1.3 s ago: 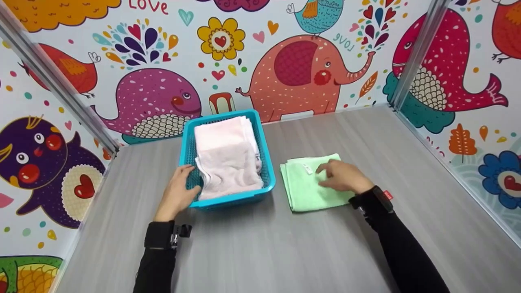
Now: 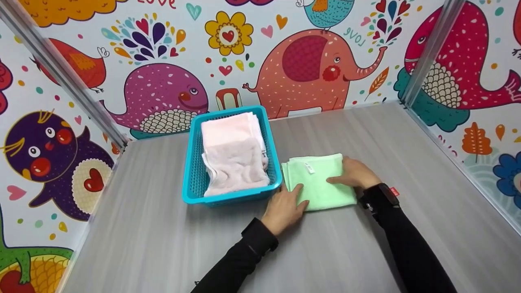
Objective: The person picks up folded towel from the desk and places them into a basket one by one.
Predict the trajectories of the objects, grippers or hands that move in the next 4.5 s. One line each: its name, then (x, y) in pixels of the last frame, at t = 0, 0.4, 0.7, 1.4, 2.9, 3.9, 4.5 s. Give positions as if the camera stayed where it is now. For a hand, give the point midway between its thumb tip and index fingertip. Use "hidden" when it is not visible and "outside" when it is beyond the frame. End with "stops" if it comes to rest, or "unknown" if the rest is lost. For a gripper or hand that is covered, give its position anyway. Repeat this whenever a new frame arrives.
light green folded towel: (318, 182) (318, 185) (318, 186) (328, 170) (240, 165) (231, 166) (230, 168)
left hand: (305, 197) (301, 200) (303, 200) (311, 188) (222, 177) (211, 181) (217, 183)
right hand: (334, 173) (331, 176) (332, 183) (341, 163) (257, 157) (247, 162) (245, 157)

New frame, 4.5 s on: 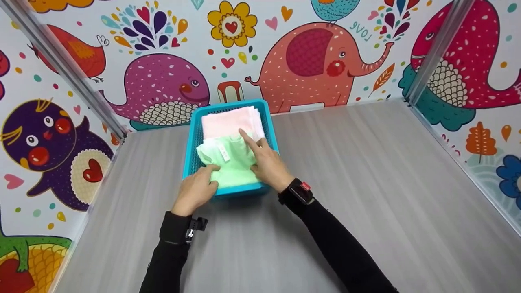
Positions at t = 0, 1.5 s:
right hand: (245, 152) (248, 166)

